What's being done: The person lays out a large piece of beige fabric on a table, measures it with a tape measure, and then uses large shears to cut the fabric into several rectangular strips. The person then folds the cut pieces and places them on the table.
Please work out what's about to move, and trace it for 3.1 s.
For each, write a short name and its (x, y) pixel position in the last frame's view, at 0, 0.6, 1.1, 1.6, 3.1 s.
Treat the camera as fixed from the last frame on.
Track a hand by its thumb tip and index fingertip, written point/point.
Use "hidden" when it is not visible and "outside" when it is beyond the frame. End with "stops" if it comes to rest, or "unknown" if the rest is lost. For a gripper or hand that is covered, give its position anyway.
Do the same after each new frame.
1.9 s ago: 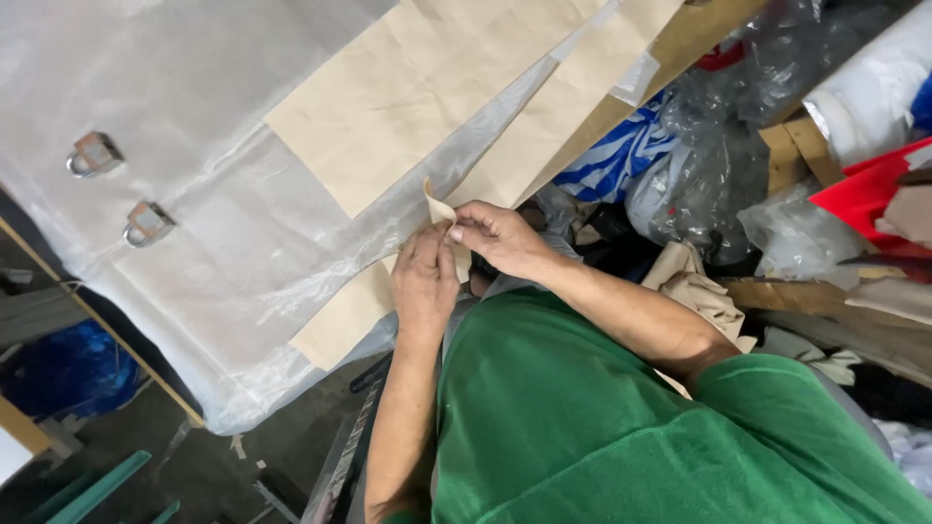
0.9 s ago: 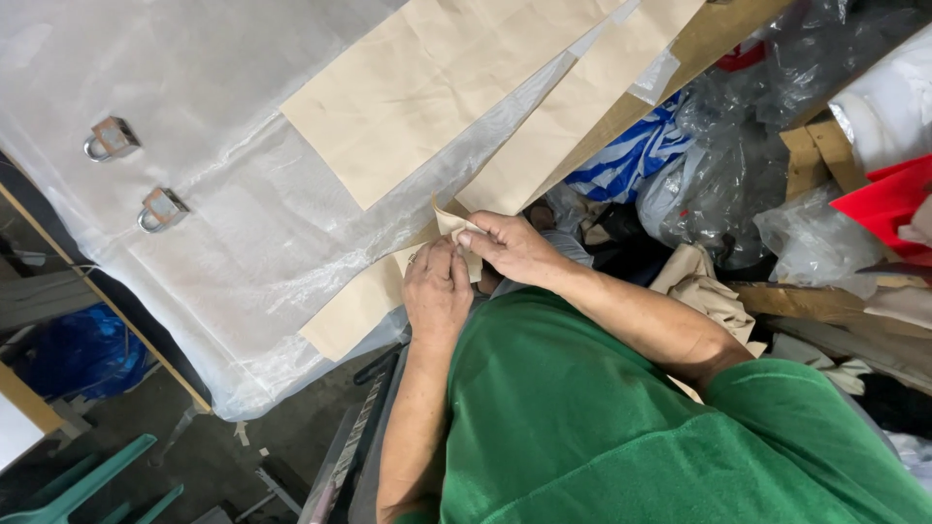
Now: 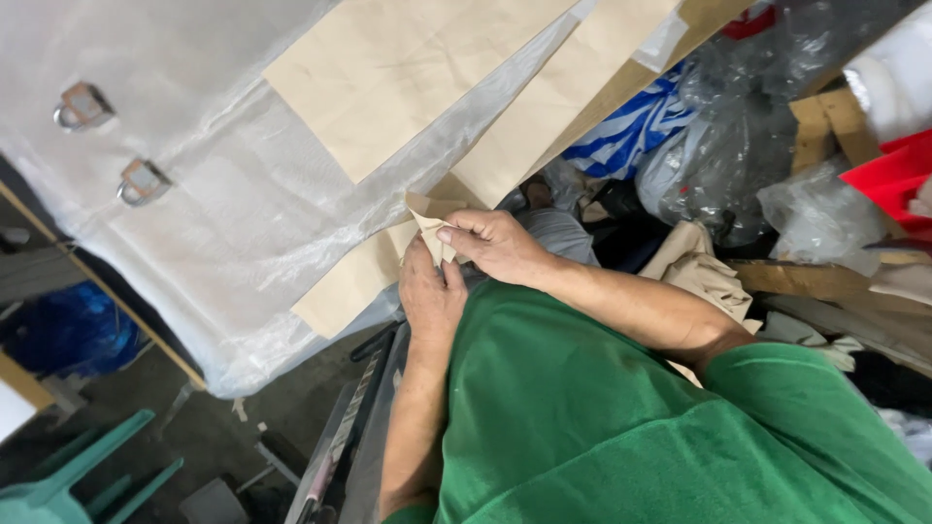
wide creased beige pattern sheet: (379, 265) (415, 264) (507, 181) (491, 174) outside
left hand: (445, 255)/(427, 235) (415, 287)/(408, 269) (397, 314)/(389, 291) (366, 333)/(363, 312) outside/(175, 30)
right hand: (442, 232)/(443, 244) (482, 210)/(475, 206) unknown

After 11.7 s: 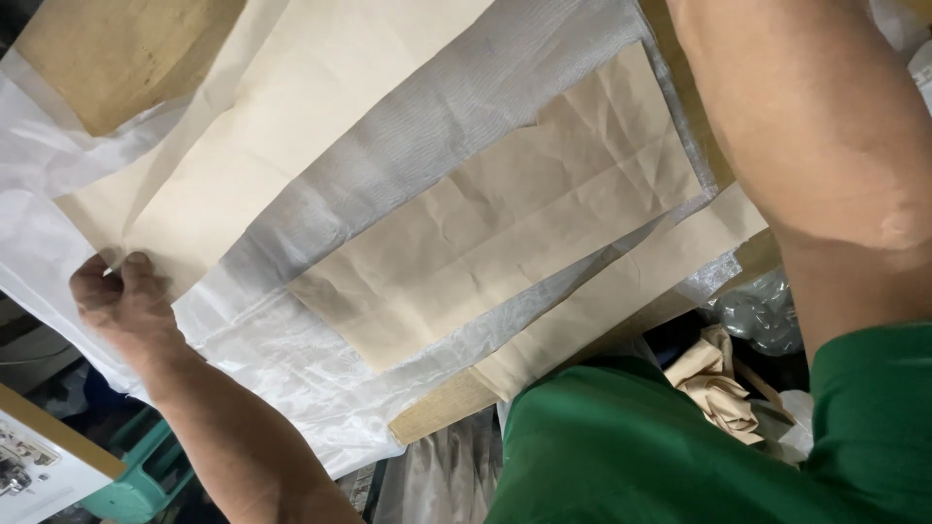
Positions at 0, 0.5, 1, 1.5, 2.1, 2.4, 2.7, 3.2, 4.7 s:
wide creased beige pattern sheet: (299, 80) (399, 110) (372, 132) (377, 115) stops
left hand: (131, 259)/(117, 257) (232, 242)/(212, 242) (238, 232)/(234, 243) (271, 308)/(254, 305) (480, 405)/(476, 392) (459, 438)/(450, 420) (426, 472)/(417, 458) (396, 477)/(378, 469) (227, 478)/(237, 471)

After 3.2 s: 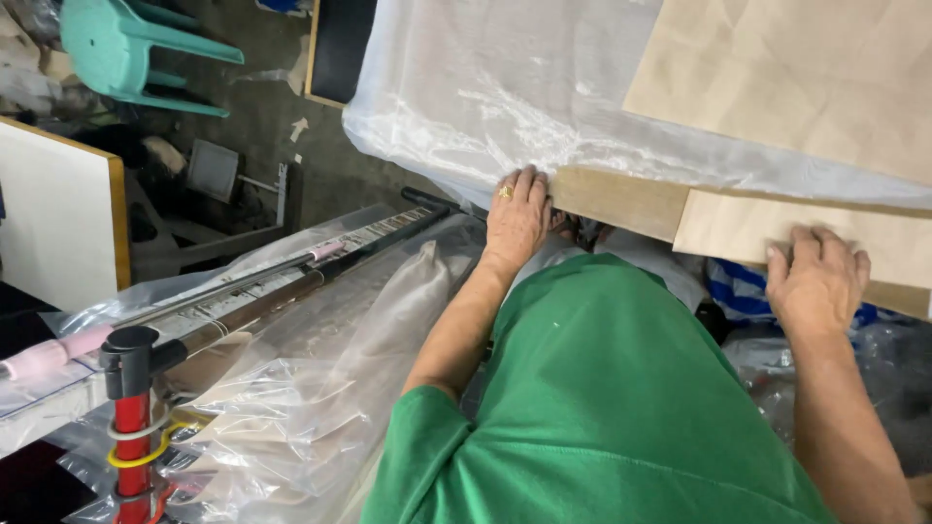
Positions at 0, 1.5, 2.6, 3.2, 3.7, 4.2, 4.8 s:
left hand: (549, 197)/(543, 174) (362, 62)/(370, 69) (353, 57)/(355, 58) (354, 57)/(356, 59) (352, 70)/(350, 68) (450, 81)/(446, 50) (695, 216)/(705, 202)
right hand: (771, 248)/(795, 229) (535, 165)/(566, 112) (538, 167)/(571, 112) (543, 170)/(573, 117) (536, 166)/(575, 121) (656, 176)/(700, 159) outside

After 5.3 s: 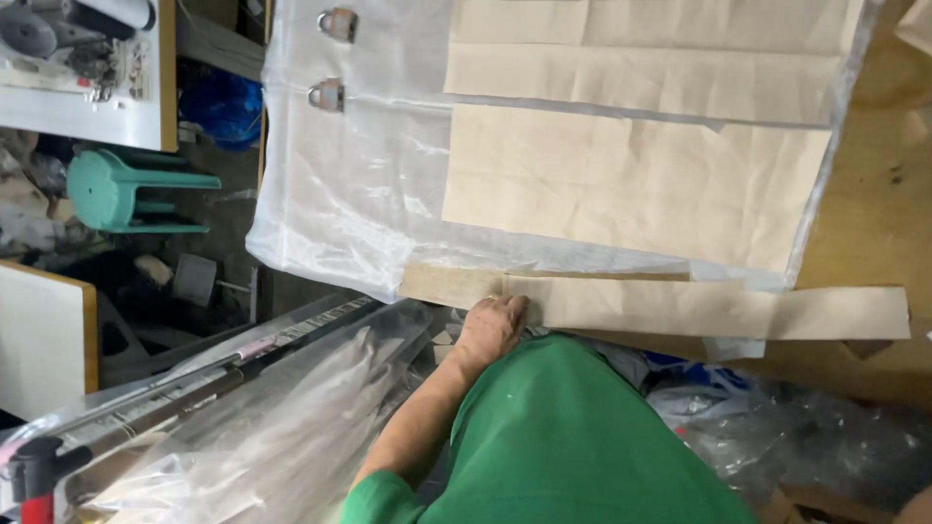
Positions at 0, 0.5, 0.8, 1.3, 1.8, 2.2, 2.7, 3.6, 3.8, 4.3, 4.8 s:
yellow and white tape measure: outside (928, 334) (766, 282) (736, 234) (662, 288) (532, 273) (397, 220) (391, 197) (405, 198) (444, 206) (453, 206)
left hand: (525, 315)/(524, 305) (582, 301)/(588, 285) (665, 326)/(678, 284) (607, 327)/(609, 290) (563, 310)/(573, 299) (395, 250)/(403, 245) (257, 192)/(269, 191) (276, 179)/(271, 175) (274, 183)/(269, 173) (267, 179)/(263, 171) (262, 178)/(253, 166)

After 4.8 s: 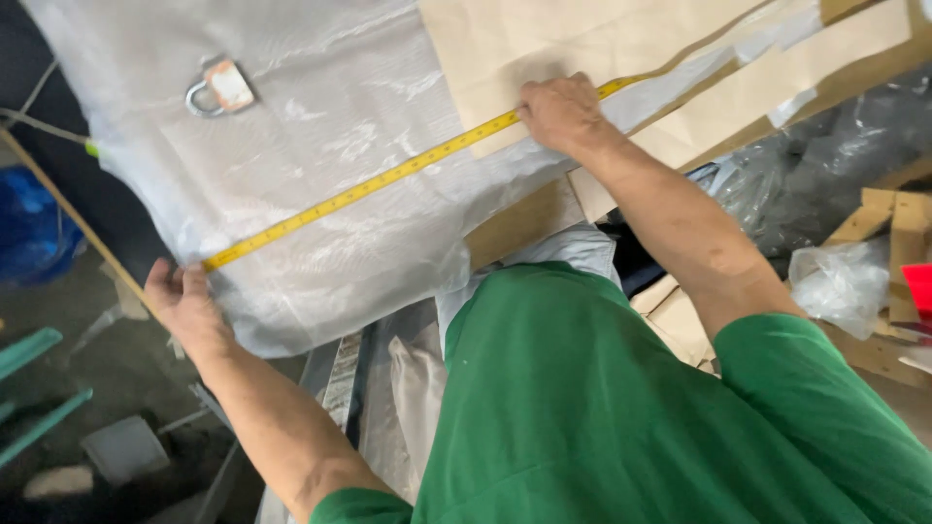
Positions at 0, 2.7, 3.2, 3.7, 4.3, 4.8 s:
left hand: (192, 266)/(163, 262) (642, 184)/(634, 164) (634, 199)/(623, 179) (587, 241)/(575, 227) (560, 258)/(553, 240) (609, 200)/(612, 173)

